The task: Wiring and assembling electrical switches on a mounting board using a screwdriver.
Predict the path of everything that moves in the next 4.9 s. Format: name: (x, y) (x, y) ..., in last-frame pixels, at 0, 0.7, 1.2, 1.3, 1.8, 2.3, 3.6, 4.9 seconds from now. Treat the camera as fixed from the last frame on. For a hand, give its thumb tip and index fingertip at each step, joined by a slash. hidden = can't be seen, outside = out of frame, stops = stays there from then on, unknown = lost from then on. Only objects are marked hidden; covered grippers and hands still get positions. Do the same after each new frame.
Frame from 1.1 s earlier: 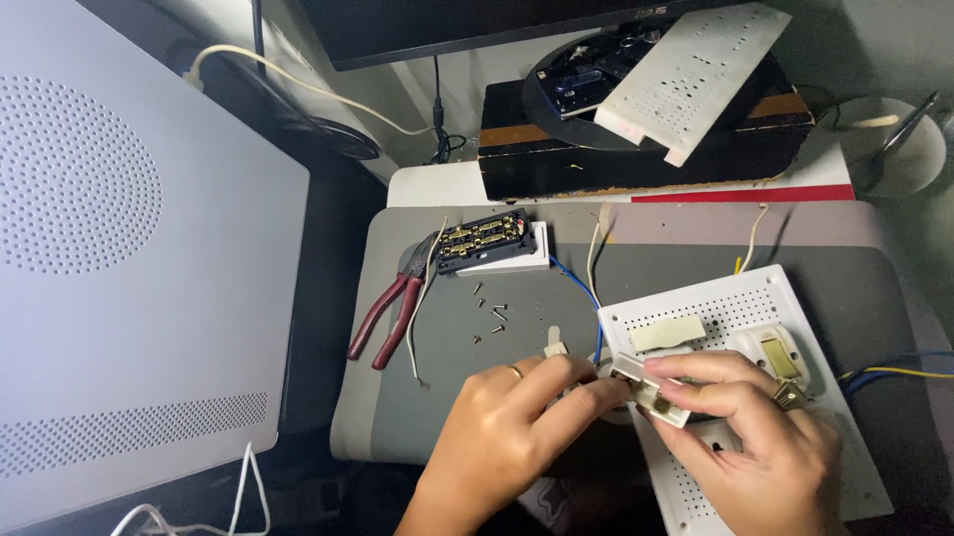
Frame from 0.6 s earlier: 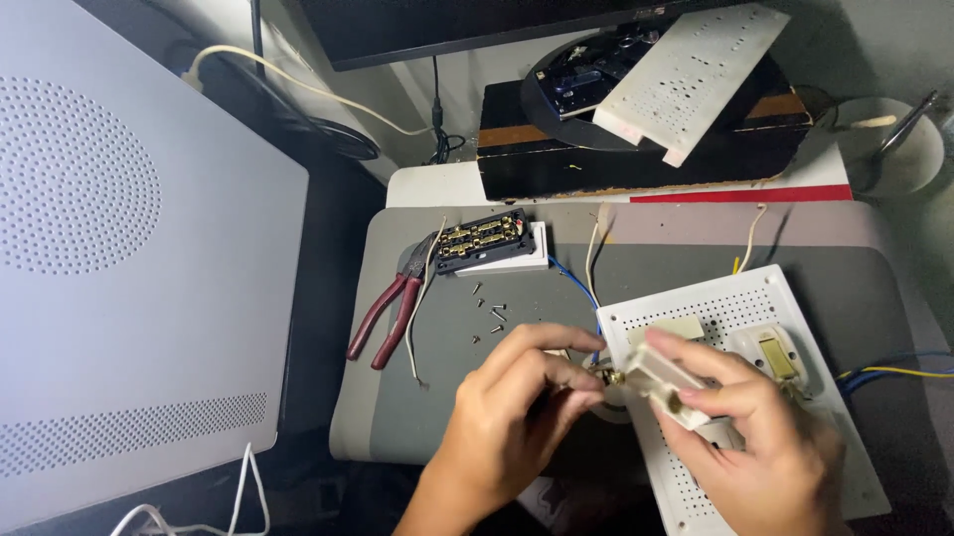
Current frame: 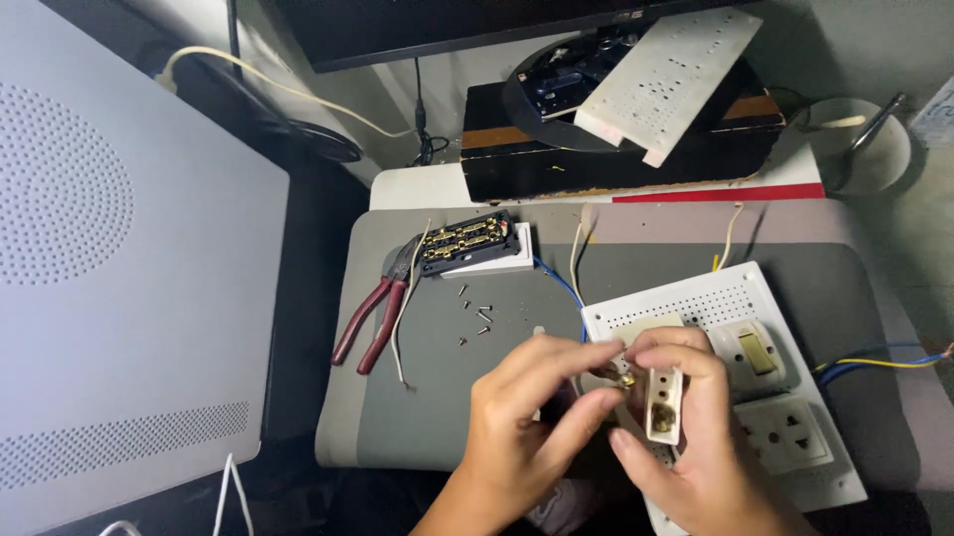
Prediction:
white plastic fuse holder housing: (665, 405) (665, 410) (670, 422) (671, 424) (668, 426) (651, 430) (638, 436) (747, 358)
small brass terminal: (626, 381) (649, 410) (670, 427) (670, 427) (671, 425) hidden hidden hidden
left hand: (617, 392)/(618, 358) (642, 434)/(629, 402) (645, 442)/(665, 430) (649, 443)/(664, 427) (645, 445)/(659, 421) (630, 440)/(644, 424) (599, 474)/(625, 441) (328, 299)/(329, 295)
right hand: (624, 423)/(643, 364) (622, 426)/(634, 369) (622, 428)/(660, 378) (628, 432)/(665, 378) (635, 419)/(665, 397) (663, 430)/(633, 425) (640, 432)/(641, 439) (781, 371)/(726, 356)

